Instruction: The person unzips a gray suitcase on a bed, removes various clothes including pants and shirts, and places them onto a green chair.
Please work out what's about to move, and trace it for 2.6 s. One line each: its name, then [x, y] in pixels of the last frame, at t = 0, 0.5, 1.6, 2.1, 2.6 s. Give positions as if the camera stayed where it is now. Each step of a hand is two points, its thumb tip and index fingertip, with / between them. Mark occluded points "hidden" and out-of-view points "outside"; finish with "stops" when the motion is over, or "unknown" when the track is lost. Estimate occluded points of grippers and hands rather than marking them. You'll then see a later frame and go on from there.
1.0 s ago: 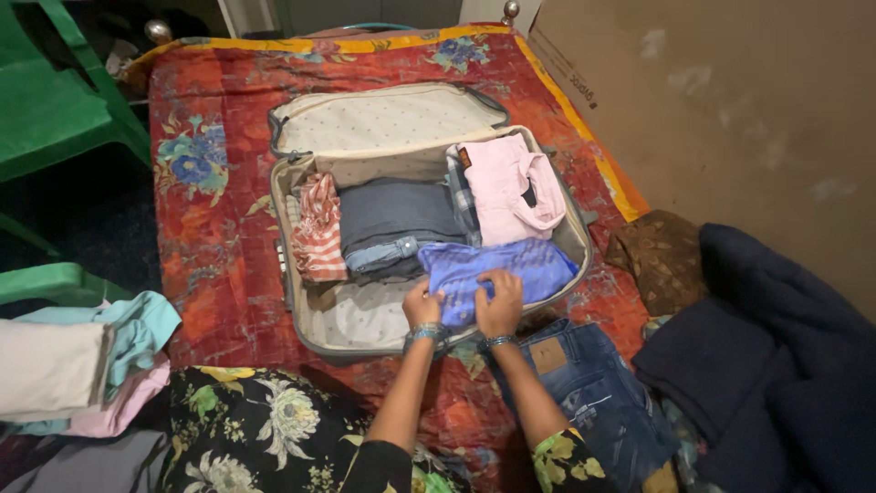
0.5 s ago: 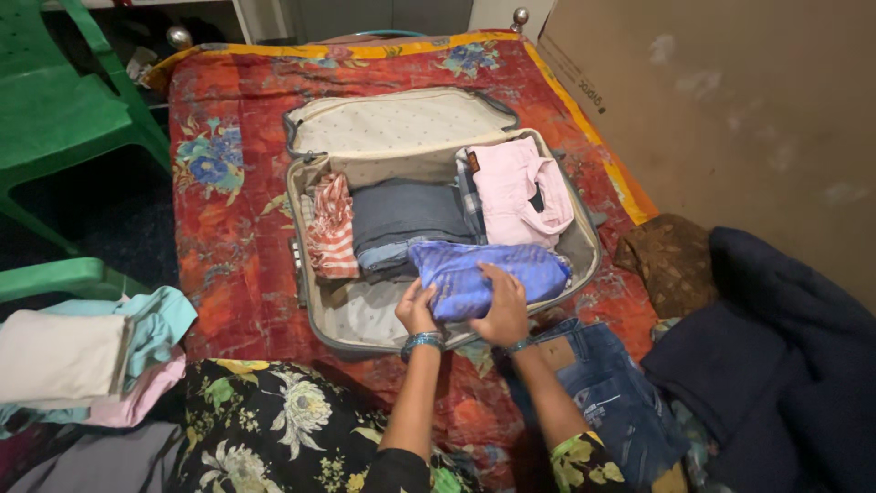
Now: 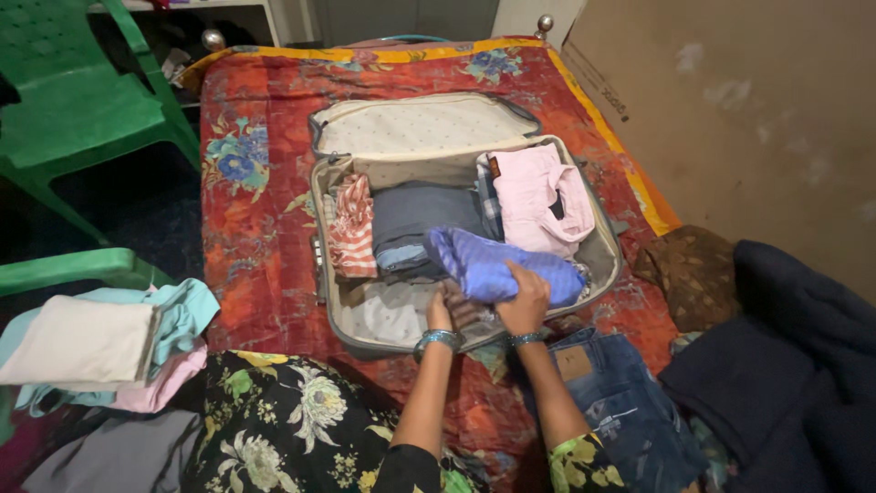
folded blue patterned cloth: [504, 270] [433, 289] [259, 303] [65, 329] [87, 315]
left hand: [437, 280]/[454, 282] [398, 278]/[426, 276] [267, 330]/[213, 311] [123, 340]/[49, 354] [142, 341]/[91, 364]
right hand: [497, 290]/[506, 262] [446, 323]/[448, 290] [334, 315]/[335, 264] [173, 302]/[132, 281] [161, 347]/[115, 326]

